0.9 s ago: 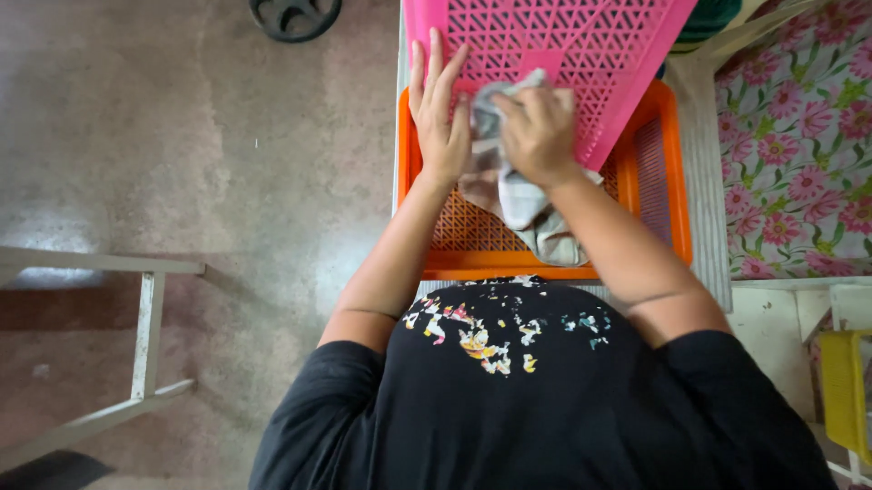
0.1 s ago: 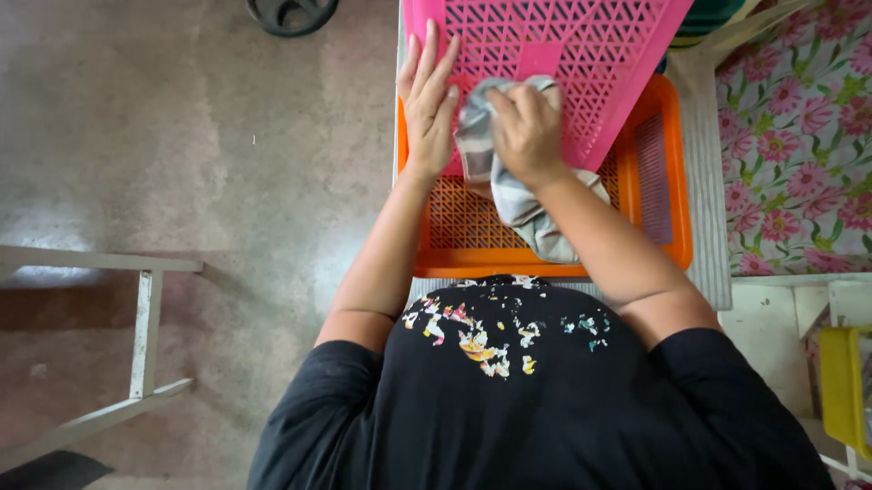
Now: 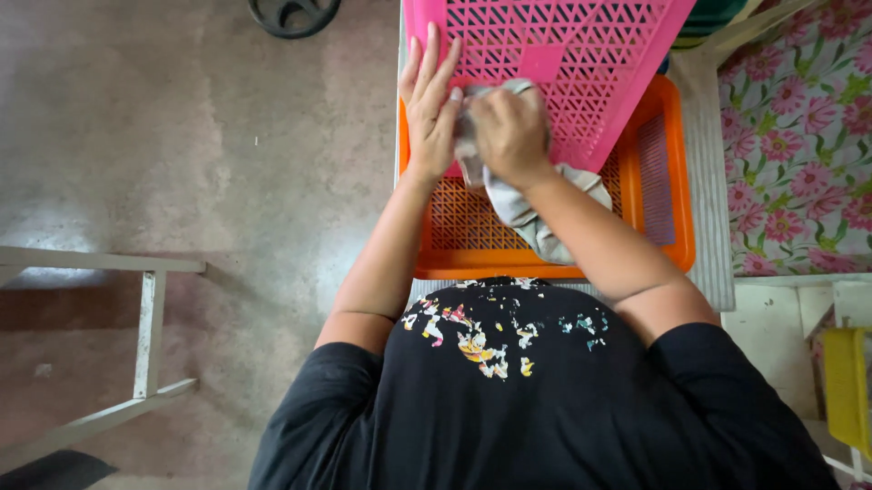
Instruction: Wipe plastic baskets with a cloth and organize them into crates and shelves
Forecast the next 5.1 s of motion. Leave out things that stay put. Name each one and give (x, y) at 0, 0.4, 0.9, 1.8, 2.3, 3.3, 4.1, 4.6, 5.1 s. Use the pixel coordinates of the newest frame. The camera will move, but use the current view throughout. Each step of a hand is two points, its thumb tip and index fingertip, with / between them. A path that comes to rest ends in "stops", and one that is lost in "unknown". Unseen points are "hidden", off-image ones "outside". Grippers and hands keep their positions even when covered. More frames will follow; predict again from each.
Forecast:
pink plastic basket: (542, 60) (539, 61) (527, 76) (524, 58) (528, 72) (528, 67) (527, 26) (520, 26) (517, 41)
grey and white striped cloth: (518, 184) (521, 180) (518, 176) (538, 195) (551, 176) (541, 206) (578, 164) (599, 103) (576, 174)
left hand: (457, 91)/(456, 45) (444, 105)/(459, 49) (450, 128)/(485, 76) (457, 122)/(481, 62) (461, 132)/(431, 79) (532, 141)/(547, 59) (534, 158)/(540, 62) stops
right hand: (473, 110)/(469, 103) (494, 125)/(488, 123) (485, 106)/(505, 105) (465, 167)/(468, 166) (592, 126)/(589, 115) (583, 163)/(565, 159) (622, 81)/(610, 77) (673, 8)/outside (635, 72)/(611, 66)

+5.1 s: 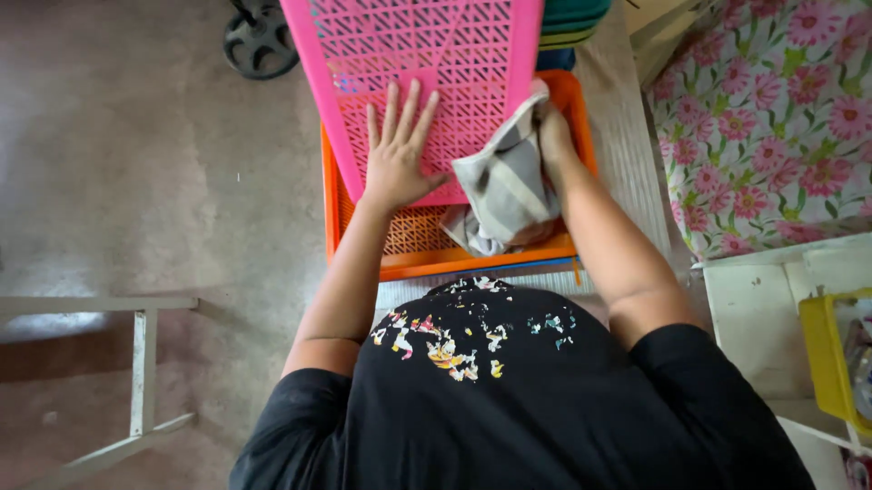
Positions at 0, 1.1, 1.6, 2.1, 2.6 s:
pink plastic basket: (422, 73) (465, 107) (505, 52) (503, 37) (499, 32)
grey and white striped cloth: (504, 184) (591, 140) (573, 129) (555, 119) (537, 108)
left hand: (453, 175)/(433, 92) (466, 142)/(417, 100) (486, 57)/(441, 15) (481, 49)/(442, 6) (485, 48)/(444, 10)
right hand: (537, 87)/(519, 83) (575, 24)/(591, 30) unknown

